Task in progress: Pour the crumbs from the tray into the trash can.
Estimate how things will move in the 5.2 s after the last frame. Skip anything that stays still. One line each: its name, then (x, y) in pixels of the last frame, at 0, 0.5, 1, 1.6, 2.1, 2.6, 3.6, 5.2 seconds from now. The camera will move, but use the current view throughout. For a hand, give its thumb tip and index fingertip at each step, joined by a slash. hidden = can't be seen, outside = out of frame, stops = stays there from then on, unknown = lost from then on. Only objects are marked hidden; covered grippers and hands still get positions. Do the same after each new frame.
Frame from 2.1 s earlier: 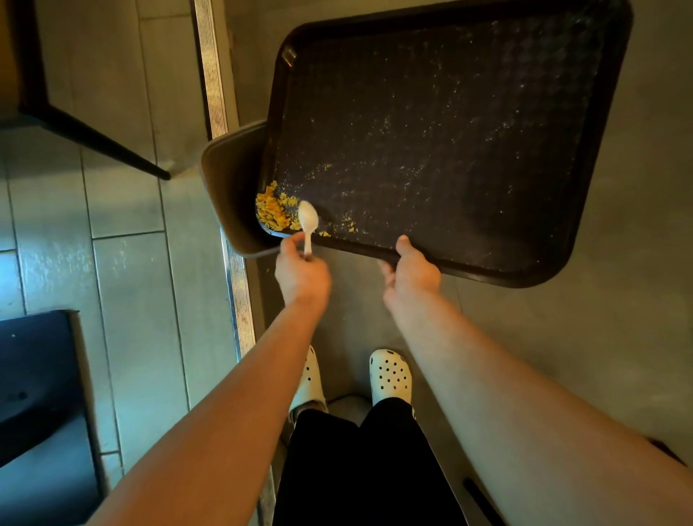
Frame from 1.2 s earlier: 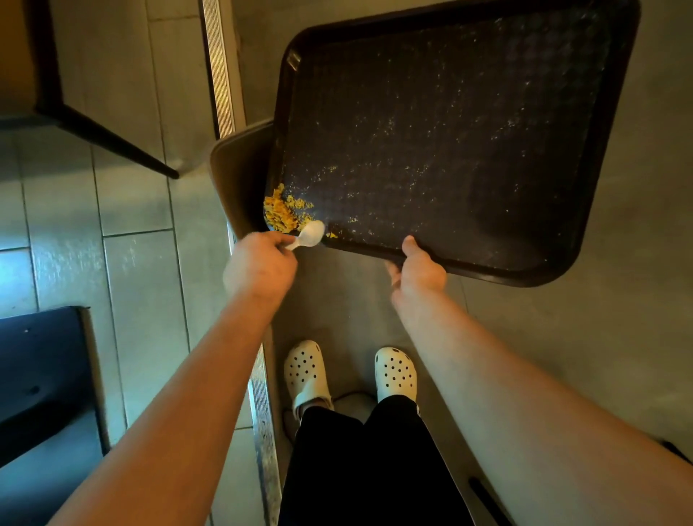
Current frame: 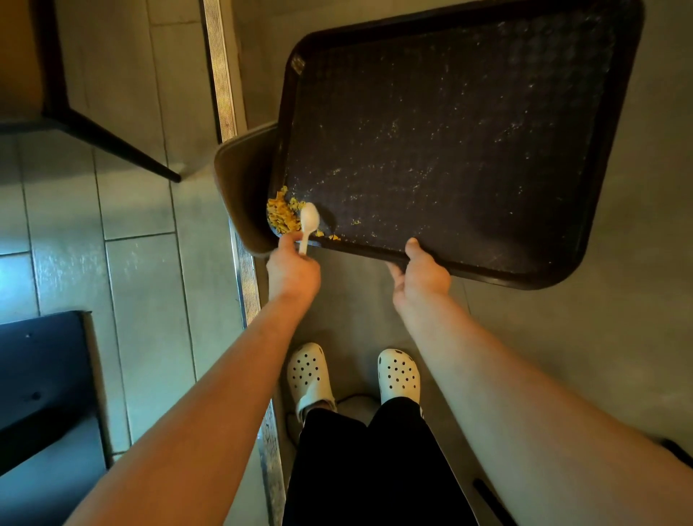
dark brown plastic tray: (454, 143) (460, 130) (453, 109) (447, 96) (446, 91) (445, 94) (441, 99) (451, 99)
white plastic spoon: (307, 227) (287, 223) (284, 192) (276, 191) (296, 216) (308, 221) (284, 218) (303, 216)
pile of yellow crumbs: (284, 214) (291, 204) (298, 201) (301, 201) (289, 196) (289, 201) (284, 201) (294, 210)
left hand: (298, 253)/(296, 229) (279, 247)/(277, 224) (276, 220)/(277, 195) (273, 220)/(270, 196) (284, 230)/(288, 216) (288, 218)/(290, 218) (272, 242)/(277, 227) (302, 244)/(298, 220)
right hand: (402, 239)/(414, 246) (405, 231)/(417, 240) (403, 215)/(418, 222) (403, 205)/(416, 212) (405, 201)/(420, 209) (408, 204)/(426, 216) (403, 207)/(421, 216) (411, 207)/(429, 213)

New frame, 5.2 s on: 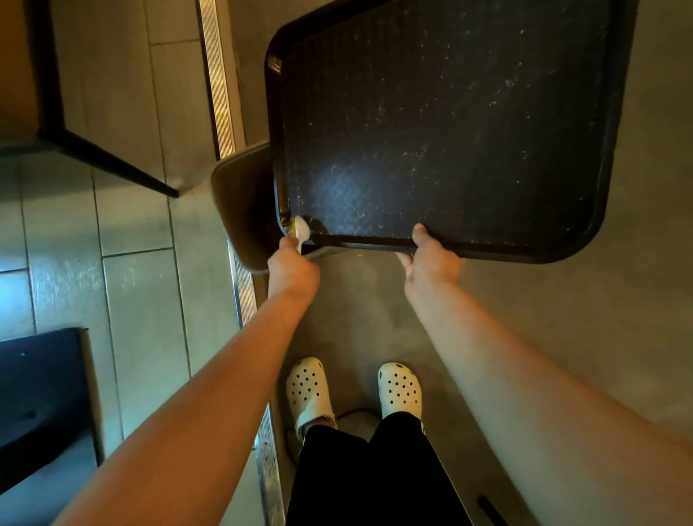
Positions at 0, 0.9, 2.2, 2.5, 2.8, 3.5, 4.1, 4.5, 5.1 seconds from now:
dark brown plastic tray: (446, 117) (440, 113) (439, 118) (445, 120) (439, 119) (430, 114) (426, 113) (419, 113) (426, 114)
white plastic spoon: (300, 233) (302, 244) (290, 239) (293, 231) (281, 234) (280, 237) (281, 241) (271, 238) (269, 237)
left hand: (299, 261)/(294, 236) (288, 253)/(280, 256) (285, 261)/(280, 238) (287, 257)/(284, 234) (280, 259)/(273, 237) (279, 262)/(272, 240) (277, 260)/(273, 245) (271, 262)/(265, 242) (268, 264)/(265, 244)

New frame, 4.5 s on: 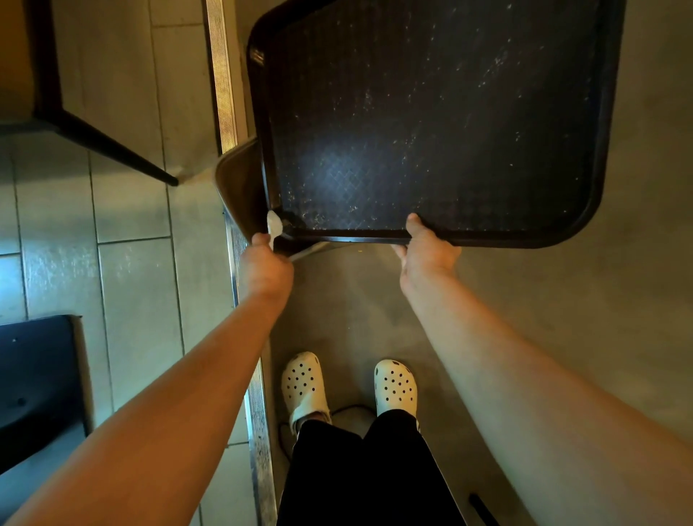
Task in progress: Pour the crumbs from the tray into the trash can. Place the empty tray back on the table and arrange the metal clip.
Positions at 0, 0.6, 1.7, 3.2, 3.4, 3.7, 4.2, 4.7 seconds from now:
dark brown plastic tray: (431, 106) (438, 107) (437, 107) (434, 113) (427, 116) (397, 136) (359, 162) hidden
left hand: (272, 254)/(267, 234) (269, 256)/(267, 236) (272, 250)/(268, 231) (262, 252)/(261, 245) (268, 263)/(270, 257) (245, 285)/(243, 279) outside/(10, 436) unknown
right hand: (402, 215)/(427, 217) (406, 215)/(431, 220) (406, 215)/(428, 217) (403, 220)/(425, 225) (401, 224)/(420, 229) (387, 247)/(404, 244) (428, 362)/(439, 323) unknown

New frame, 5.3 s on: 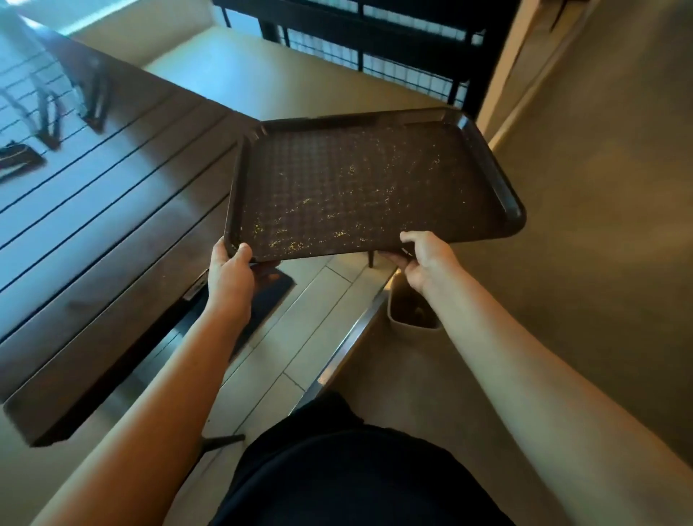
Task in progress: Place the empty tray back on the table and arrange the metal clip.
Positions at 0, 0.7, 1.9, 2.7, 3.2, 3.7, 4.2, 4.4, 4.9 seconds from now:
dark brown plastic tray: (366, 182) (167, 211) (131, 199) (135, 204) (136, 211) (125, 200) stops
slotted metal tongs: (95, 98) (95, 98) (95, 98) (95, 98) (95, 98) (95, 98) (95, 98) (95, 98) (80, 93)
left hand: (243, 247)/(235, 232) (56, 316)/(54, 307) (43, 289)/(3, 283) (51, 283)/(9, 280) (47, 283)/(4, 280) outside (58, 129)/(50, 129) (74, 105)/(61, 103) (89, 100)/(51, 94)
right hand: (394, 237)/(400, 226) (192, 231)/(203, 235) (221, 137)/(223, 141) (214, 132)/(215, 136) (213, 134)/(217, 135) (189, 118)/(198, 119) (167, 102)/(173, 107) (159, 98)/(166, 104) (146, 93)/(151, 96)

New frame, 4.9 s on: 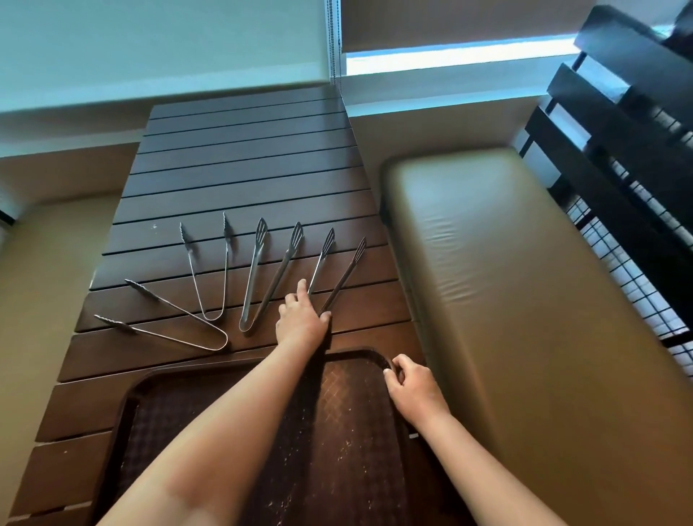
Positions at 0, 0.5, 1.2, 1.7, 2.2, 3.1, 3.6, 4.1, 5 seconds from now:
slotted metal tongs: (327, 282) (337, 283) (291, 447) (300, 473) (334, 449) (343, 465) (345, 473) stops
slotted metal tongs: (265, 278) (265, 278) (265, 278) (265, 278) (265, 278) (265, 278) (265, 278) (267, 273) (280, 271)
left hand: (327, 311)/(299, 279) (329, 317)/(309, 287) outside/(249, 467) (244, 472)/(260, 418) (332, 521)/(313, 458) (340, 517)/(319, 456) (302, 432)/(296, 405) (274, 325)/(261, 297) (271, 321)/(243, 291)
right hand: (386, 366)/(388, 374) (392, 370)/(394, 372) (338, 436)/(340, 382) (354, 469)/(335, 445) (371, 489)/(365, 460) (358, 495)/(372, 470) (388, 436)/(389, 407) (391, 395)/(399, 360) (388, 387)/(399, 351)

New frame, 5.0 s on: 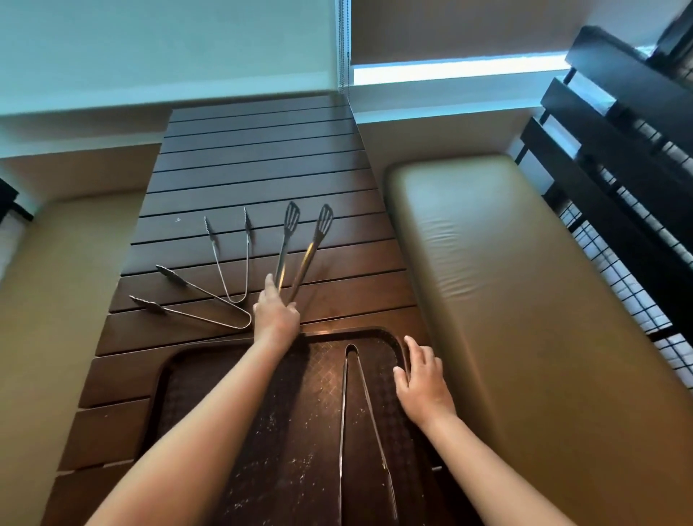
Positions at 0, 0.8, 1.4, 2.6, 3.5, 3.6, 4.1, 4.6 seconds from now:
slotted metal tongs: (296, 260) (299, 411) (276, 396) (302, 435) (302, 441) stops
metal tongs with solid flat tips: (193, 302) (193, 302) (193, 302) (193, 302) (193, 302) (189, 303) (188, 311) (200, 321)
left hand: (290, 303)/(265, 276) (233, 402)/(276, 365) (257, 451)/(242, 397) (286, 465)/(267, 425) (192, 323)/(208, 303) (192, 319)/(207, 308) (189, 325)/(210, 317) (220, 331)/(223, 314)
right hand: (397, 361)/(407, 331) (359, 396)/(342, 382) (311, 446)/(306, 447) (373, 460)/(383, 419) (404, 386)/(412, 348) (407, 388)/(413, 348) (404, 385)/(409, 347) (275, 413)/(275, 379)

